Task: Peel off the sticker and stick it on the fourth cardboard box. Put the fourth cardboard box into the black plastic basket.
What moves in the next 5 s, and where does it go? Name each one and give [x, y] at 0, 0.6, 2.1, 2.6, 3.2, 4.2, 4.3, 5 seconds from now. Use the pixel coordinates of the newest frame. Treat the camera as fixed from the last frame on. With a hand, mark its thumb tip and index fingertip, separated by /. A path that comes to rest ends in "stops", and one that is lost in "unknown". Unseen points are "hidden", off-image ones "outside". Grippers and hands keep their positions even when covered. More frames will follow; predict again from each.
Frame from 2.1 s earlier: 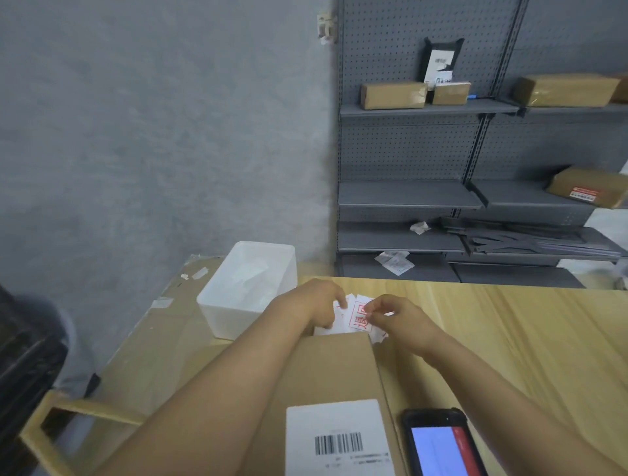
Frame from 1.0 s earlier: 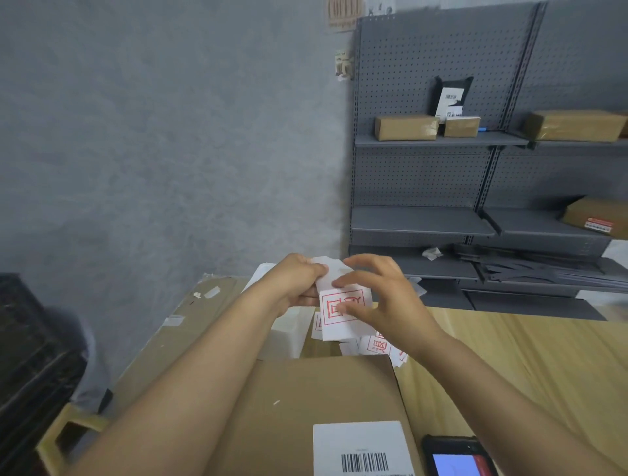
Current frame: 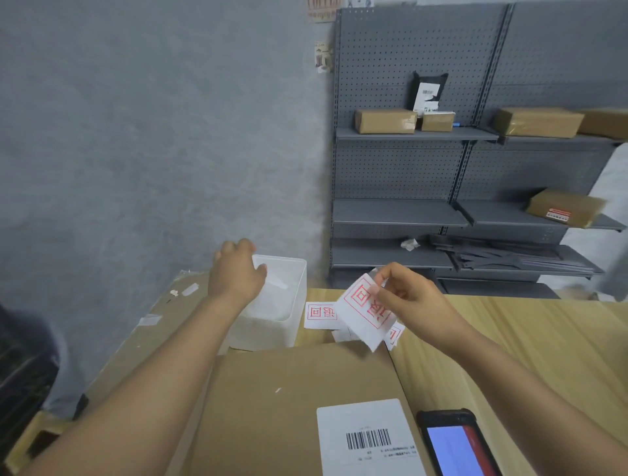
flat plain cardboard box with shipping label: [304, 417] [304, 417] [326, 470] outside outside outside outside outside
white sticker with red characters: [367, 308] [359, 340] [357, 353] [349, 382] [15, 461] outside outside outside
left hand: [261, 264]/[252, 251] [337, 329]/[336, 315] [283, 364]/[286, 357] [212, 457]/[197, 468] outside outside outside outside
right hand: [371, 287]/[373, 291] [359, 321]/[354, 307] [394, 372]/[401, 352] [387, 460]/[396, 457] outside outside outside outside

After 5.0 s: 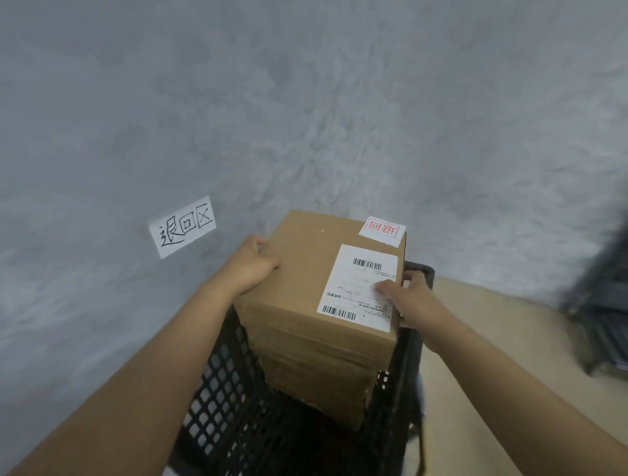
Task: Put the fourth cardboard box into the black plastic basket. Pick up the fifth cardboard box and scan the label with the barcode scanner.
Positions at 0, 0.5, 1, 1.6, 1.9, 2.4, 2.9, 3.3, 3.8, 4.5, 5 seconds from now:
flat plain cardboard box with shipping label: [324, 285] [330, 290] [318, 250] stops
left hand: [277, 258]/[270, 243] [288, 255]/[280, 239] [521, 322]/[529, 279] unknown
right hand: [375, 281]/[396, 275] [382, 293]/[406, 279] [589, 401]/[605, 348] unknown

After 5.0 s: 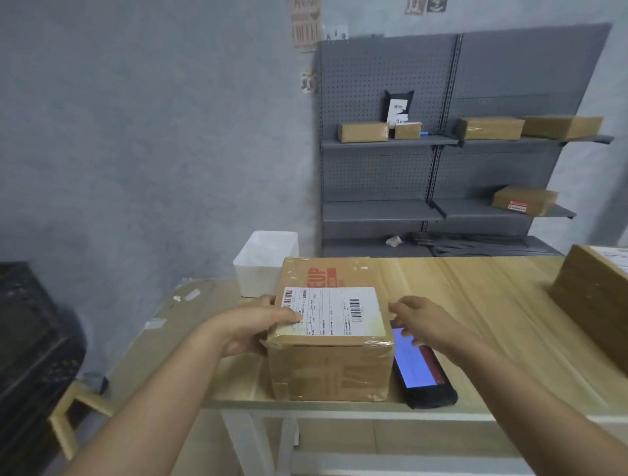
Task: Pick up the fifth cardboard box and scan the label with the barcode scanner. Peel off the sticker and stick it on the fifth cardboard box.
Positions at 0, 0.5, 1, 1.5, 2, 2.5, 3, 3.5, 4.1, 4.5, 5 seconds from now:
taped cardboard box with red EUP print: [331, 327] [331, 327] [325, 324] [319, 322] [317, 321] [318, 322] [353, 334] [375, 327] stops
black handheld barcode scanner: [421, 365] [418, 363] [426, 308] [478, 357] [503, 371] [511, 360] [506, 376] [501, 370] [464, 316] stops
white sticker with red characters: hidden hidden hidden hidden hidden hidden hidden hidden [313, 309] [324, 274] [341, 227]
left hand: [300, 320]/[293, 308] [299, 315]/[291, 301] [293, 306]/[291, 300] [285, 311]/[283, 306] [284, 311]/[281, 306] [284, 311]/[278, 305] [322, 315]/[324, 313] [318, 298]/[330, 305] [315, 298]/[318, 297] [322, 295]/[316, 296] [340, 224]/[335, 222]
right hand: [389, 302]/[391, 310] [391, 371]/[426, 353] [407, 328]/[435, 293] [471, 394]/[473, 327] [482, 402]/[489, 338] [472, 377]/[491, 333] [472, 382]/[501, 361] [456, 328]/[482, 319] [407, 267]/[409, 265] [385, 264]/[384, 264] [364, 222]/[362, 218]

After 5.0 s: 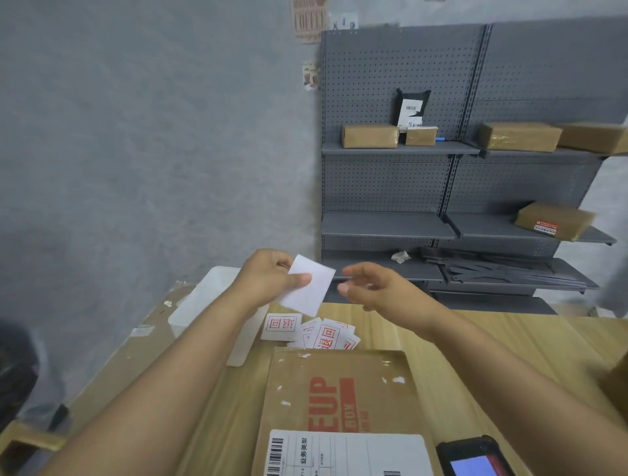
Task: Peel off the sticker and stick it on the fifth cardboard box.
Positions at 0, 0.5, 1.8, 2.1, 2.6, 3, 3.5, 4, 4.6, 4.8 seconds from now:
taped cardboard box with red EUP print: [343, 427] [343, 427] [343, 427] [343, 427] [343, 427] [343, 427] [343, 427] [343, 427] [343, 427] [339, 459]
white sticker with red characters: [308, 285] [329, 275] [334, 296] [329, 297] [336, 311] [322, 340] [304, 360] [302, 369] stops
white backing sheet with red-printed sticker: [308, 285] [327, 273] [311, 262] [312, 265] [255, 294] hidden hidden hidden hidden hidden
left hand: [310, 278]/[303, 275] [329, 265]/[314, 267] [320, 261]/[325, 263] [317, 261]/[321, 263] [254, 289]/[254, 281] [274, 310]/[265, 305] [293, 345]/[282, 345] [295, 357]/[292, 348] [268, 377]/[259, 366] [277, 396]/[264, 415]
right hand: [339, 285]/[340, 273] [344, 283]/[353, 277] [346, 277]/[341, 267] [343, 284]/[347, 280] [351, 290]/[361, 289] [334, 317]/[344, 317] [305, 350]/[314, 330] [307, 351]/[297, 340] [365, 351]/[359, 335] [384, 368]/[407, 363]

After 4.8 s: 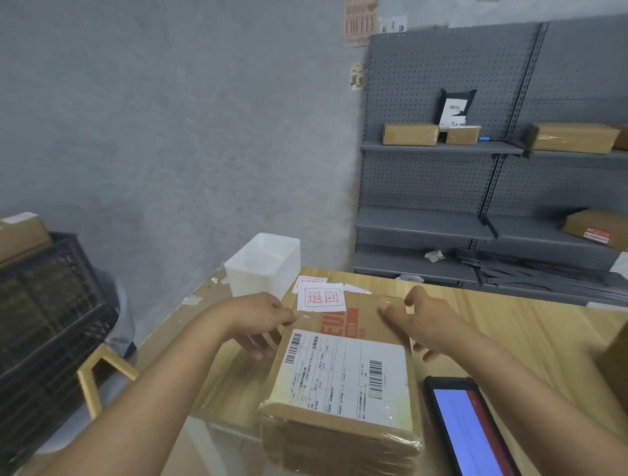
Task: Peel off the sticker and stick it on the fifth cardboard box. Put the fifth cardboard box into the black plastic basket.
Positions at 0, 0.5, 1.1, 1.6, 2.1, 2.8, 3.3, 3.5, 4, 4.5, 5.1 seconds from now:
taped cardboard box with red EUP print: [343, 378] [257, 363] outside outside outside outside outside outside outside stops
white sticker with red characters: [321, 297] [234, 270] outside outside outside outside outside outside stops
left hand: [300, 312]/[289, 327] [208, 283]/[209, 304] outside outside outside outside outside outside outside outside [20, 252]/[41, 235]
right hand: [383, 304]/[404, 307] [293, 282]/[321, 288] outside/[15, 262] outside outside outside outside outside outside outside [70, 261]/[85, 237]

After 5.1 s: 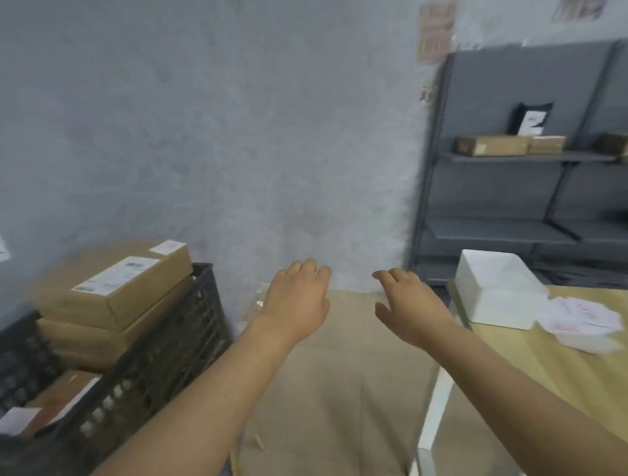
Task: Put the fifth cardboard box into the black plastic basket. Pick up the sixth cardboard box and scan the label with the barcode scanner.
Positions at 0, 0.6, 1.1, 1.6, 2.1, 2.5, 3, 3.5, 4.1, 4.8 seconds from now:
left hand: [324, 288]/[328, 267] outside outside outside outside outside outside outside outside outside
right hand: [377, 295]/[372, 266] outside outside outside outside outside outside outside outside outside

